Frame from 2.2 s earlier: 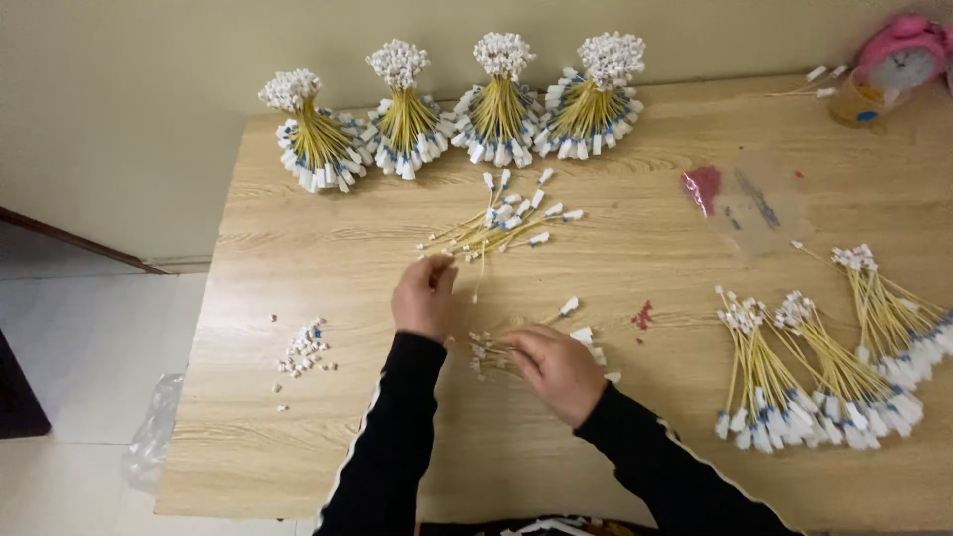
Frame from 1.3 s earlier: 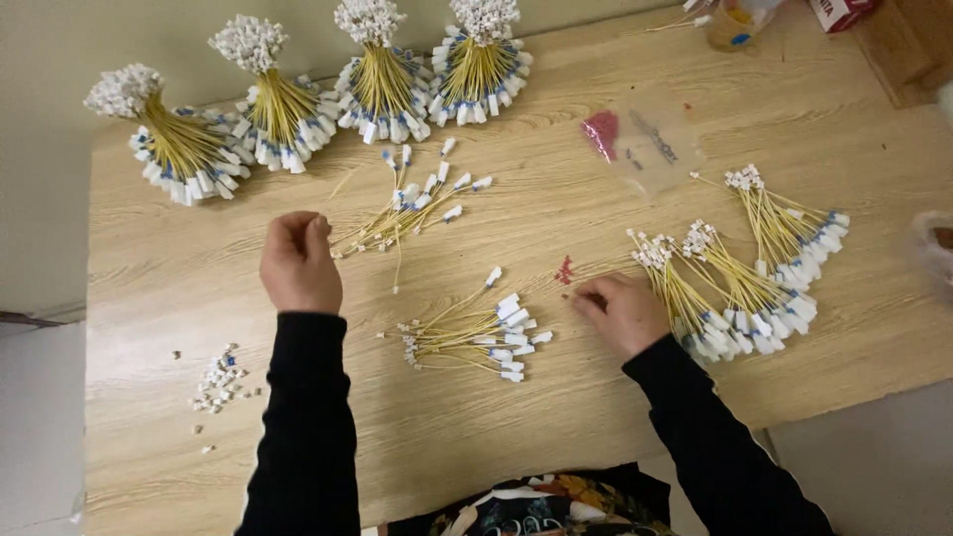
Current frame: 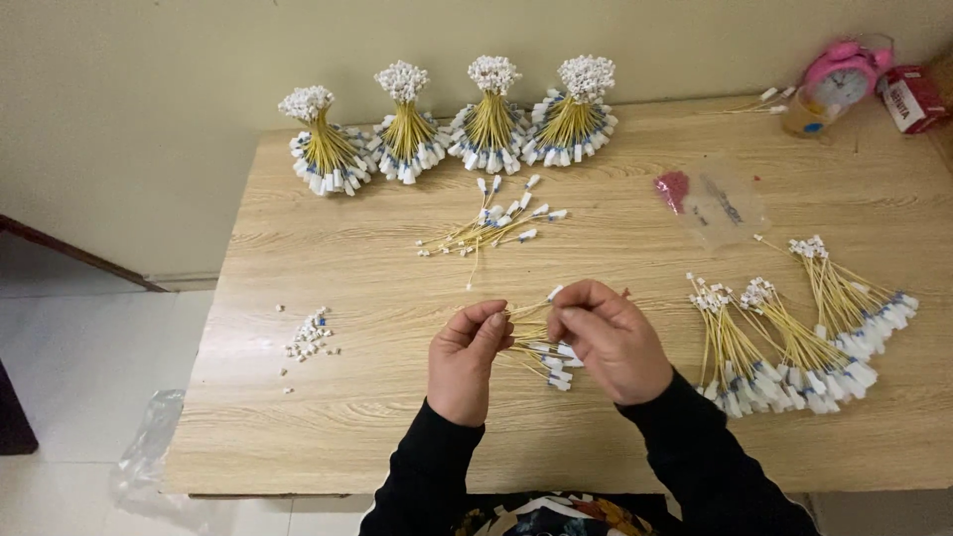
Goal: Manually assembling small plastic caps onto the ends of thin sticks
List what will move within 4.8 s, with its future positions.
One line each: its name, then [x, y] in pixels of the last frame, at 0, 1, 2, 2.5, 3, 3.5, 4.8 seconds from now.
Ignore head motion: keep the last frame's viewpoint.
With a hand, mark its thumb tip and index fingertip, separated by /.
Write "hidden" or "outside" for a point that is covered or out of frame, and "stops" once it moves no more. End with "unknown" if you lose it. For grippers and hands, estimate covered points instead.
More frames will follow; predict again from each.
yellow stick with white and blue cap: [527, 310] [522, 312] [519, 322] [516, 326] [516, 331] [514, 341] hidden
left hand: [499, 318]/[502, 305] [506, 318]/[499, 300] [516, 327]/[507, 307] [512, 332]/[504, 310] [508, 333]/[499, 308] [507, 348]/[499, 317] [472, 236]/[471, 235]
right hand: [559, 313]/[552, 300] [531, 321]/[531, 309] [522, 323]/[524, 323] [515, 328]/[517, 323] [519, 331]/[519, 326] [523, 344]/[514, 339] [627, 293]/[619, 288]

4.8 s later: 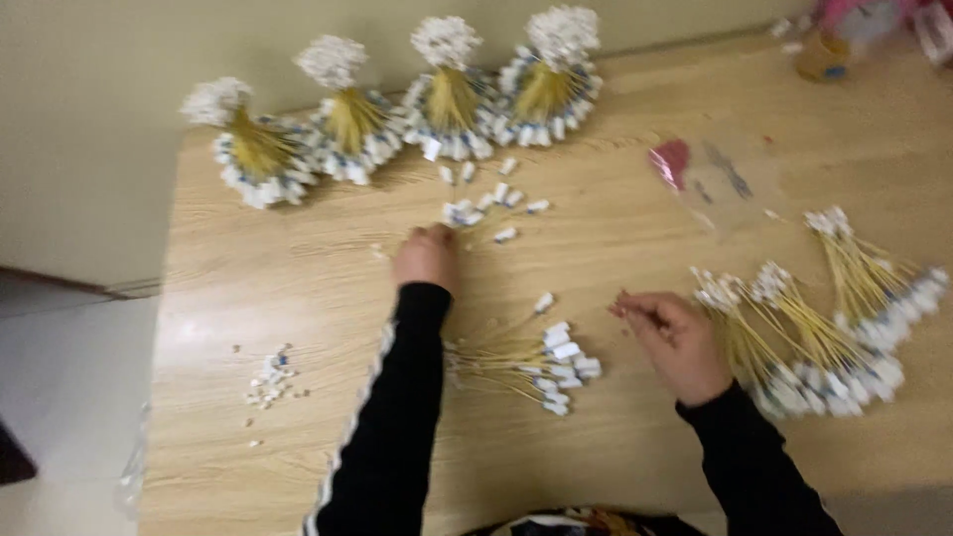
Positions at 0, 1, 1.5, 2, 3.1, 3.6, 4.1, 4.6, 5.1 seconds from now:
yellow stick with white and blue cap: [444, 229] [449, 281] [446, 301] [522, 370] [520, 405] [515, 410] [493, 397] hidden hidden
left hand: [445, 240]/[443, 238] [452, 327]/[451, 314] [462, 357]/[463, 343] [490, 373]/[493, 360] [513, 404]/[496, 371] [508, 406]/[491, 370] [493, 406]/[484, 380] [432, 303]/[422, 289] [375, 249]/[365, 231]
right hand: [629, 313]/[619, 307] [623, 341]/[627, 331] [624, 330]/[633, 325] [565, 385]/[554, 375] [520, 424]/[523, 414] [517, 422]/[516, 416] [506, 402]/[488, 404] [566, 332]/[554, 316] [652, 310]/[647, 296]

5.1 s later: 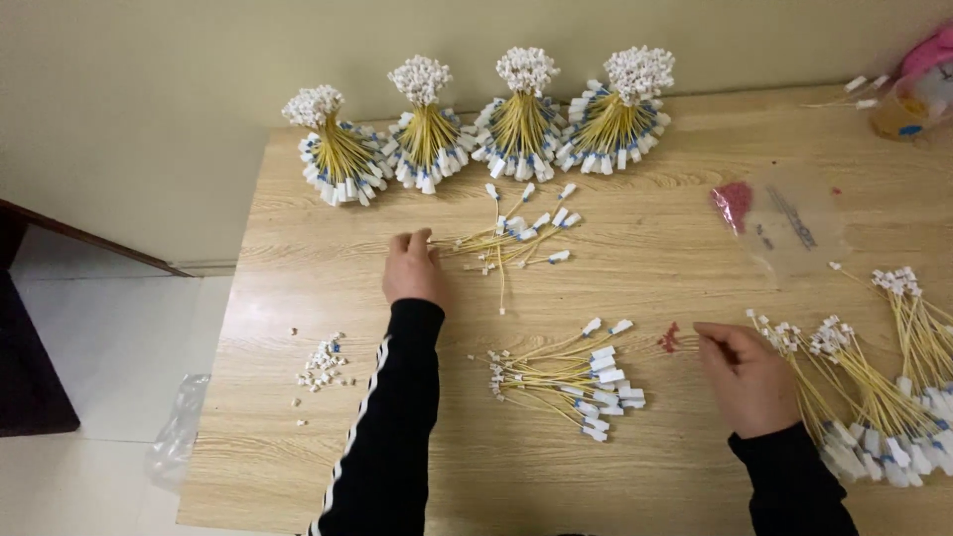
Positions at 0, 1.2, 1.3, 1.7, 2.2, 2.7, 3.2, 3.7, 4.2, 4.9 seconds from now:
yellow stick with white and blue cap: [465, 238] [505, 305] [525, 307] [524, 319] [529, 328] [579, 371] [566, 381] [568, 386] [569, 383] [559, 393]
left hand: [434, 251]/[427, 234] [475, 350]/[470, 334] [480, 356]/[477, 341] [487, 372]/[486, 357] [501, 384]/[497, 369] [529, 389]/[531, 373] [539, 392]/[542, 378] [549, 396]/[549, 381] [549, 398]/[551, 382] [544, 395]/[535, 376]
right hand: [704, 343]/[699, 329] [686, 378]/[669, 359] [681, 378]/[669, 368] [677, 380]/[676, 369] [668, 377]/[674, 372] [664, 395]/[673, 374] [587, 408]/[580, 392] [581, 406]/[582, 389] [588, 399]/[583, 383] [575, 415]/[573, 407]

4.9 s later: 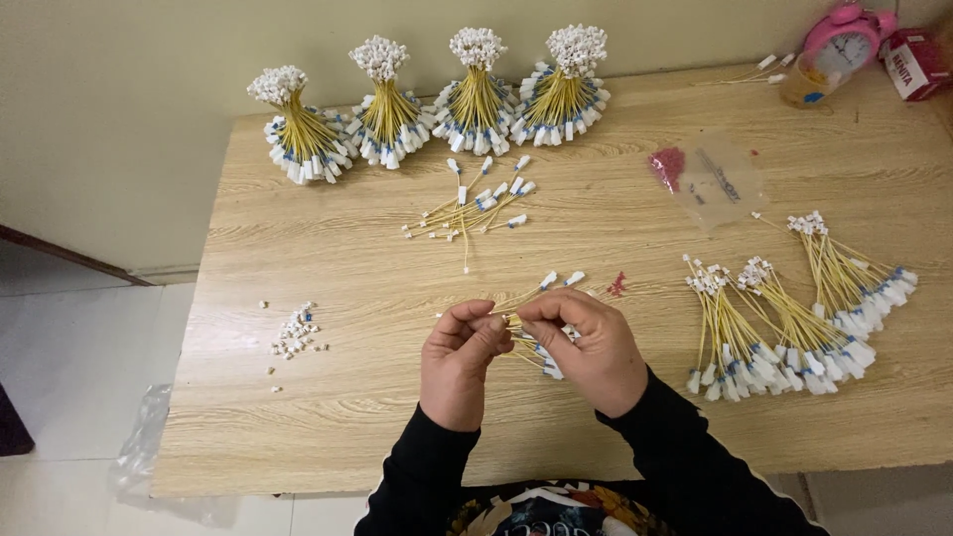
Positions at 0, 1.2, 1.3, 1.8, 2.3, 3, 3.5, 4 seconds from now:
yellow stick with white and blue cap: [511, 314] [513, 332] [513, 334] [509, 336] [522, 368] [515, 327] hidden hidden
left hand: [498, 320]/[491, 306] [507, 337]/[498, 314] [506, 337]/[497, 314] [503, 337]/[493, 308] [519, 377]/[509, 371] [507, 329]/[509, 327] [399, 232]/[397, 211] [404, 234]/[397, 223]
right hand: [521, 320]/[519, 313] [516, 336]/[518, 327] [514, 339]/[517, 332] [514, 340]/[514, 336] [522, 378]/[529, 374] [517, 330]/[521, 339] [576, 275]/[576, 266] [621, 293]/[625, 286]

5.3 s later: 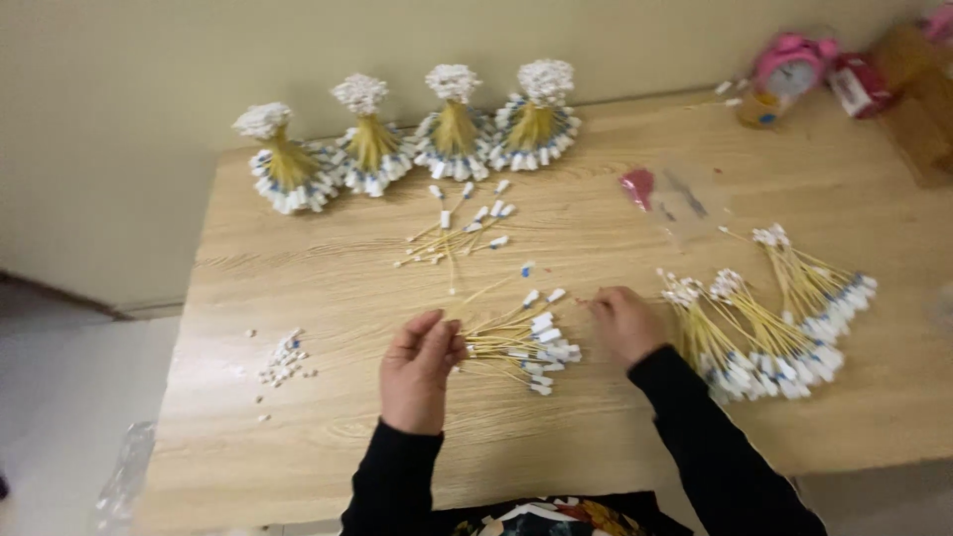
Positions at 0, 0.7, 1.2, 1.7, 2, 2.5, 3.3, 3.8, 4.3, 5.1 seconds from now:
yellow stick with white and blue cap: [488, 289] [522, 305] [496, 330] [493, 345] [493, 348] [499, 351] hidden hidden hidden hidden
yellow stick with white and blue cap: hidden hidden hidden hidden hidden hidden hidden [432, 221] [423, 237] [494, 325]
left hand: [444, 326]/[440, 314] [469, 333]/[468, 318] [482, 337]/[483, 327] [488, 352]/[477, 334] [487, 353]/[477, 332] [491, 357]/[476, 332] [396, 253]/[392, 244] [406, 233]/[399, 231] [424, 282]/[419, 278] [471, 319]/[477, 309]
right hand: [591, 304]/[597, 300] [494, 356]/[491, 335] [498, 331]/[500, 325] [493, 343]/[490, 342] [492, 347]/[491, 341] [503, 355]/[501, 349] [558, 305]/[549, 292] [553, 267]/[556, 262] [546, 261]/[553, 265] [501, 331]/[500, 321]

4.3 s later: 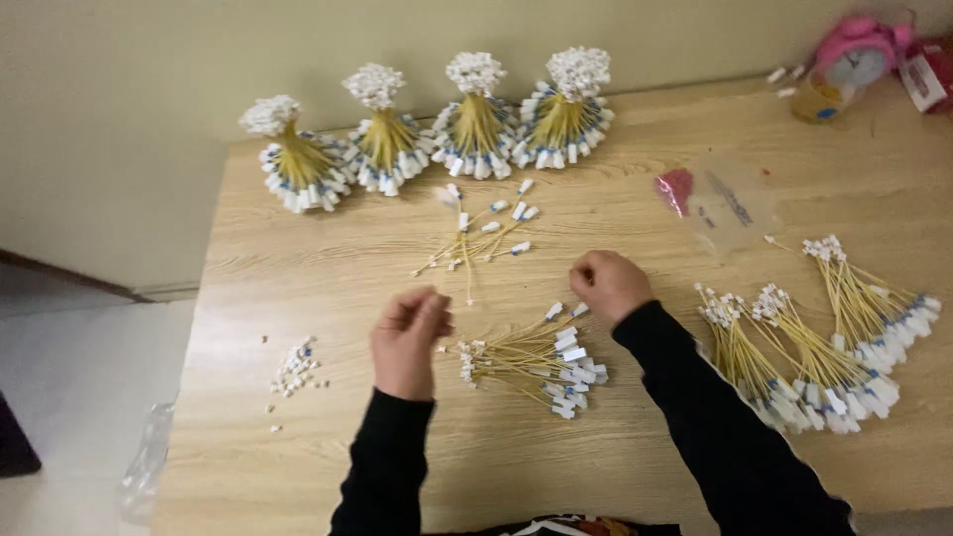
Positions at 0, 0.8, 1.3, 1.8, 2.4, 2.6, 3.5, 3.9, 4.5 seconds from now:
yellow stick with white and blue cap: [441, 250] [517, 358] [515, 371] [512, 370] [510, 364] [506, 365] hidden hidden hidden
yellow stick with white and blue cap: hidden hidden hidden hidden hidden hidden [467, 231] [430, 216] [517, 297]
left hand: [441, 300]/[436, 295] [493, 352]/[499, 339] [511, 369]/[499, 348] [505, 367]/[491, 342] [507, 369]/[491, 336] [506, 372]/[496, 349] [433, 247]/[428, 247] [412, 235]/[406, 239] [488, 325]/[486, 311]
right hand: [571, 274]/[579, 278] [528, 378]/[527, 366] [519, 384]/[519, 383] [511, 378]/[513, 376] [520, 372]/[514, 363] [513, 369]/[505, 365] [608, 319]/[612, 306] [607, 311]/[614, 307] [555, 336]/[547, 323]

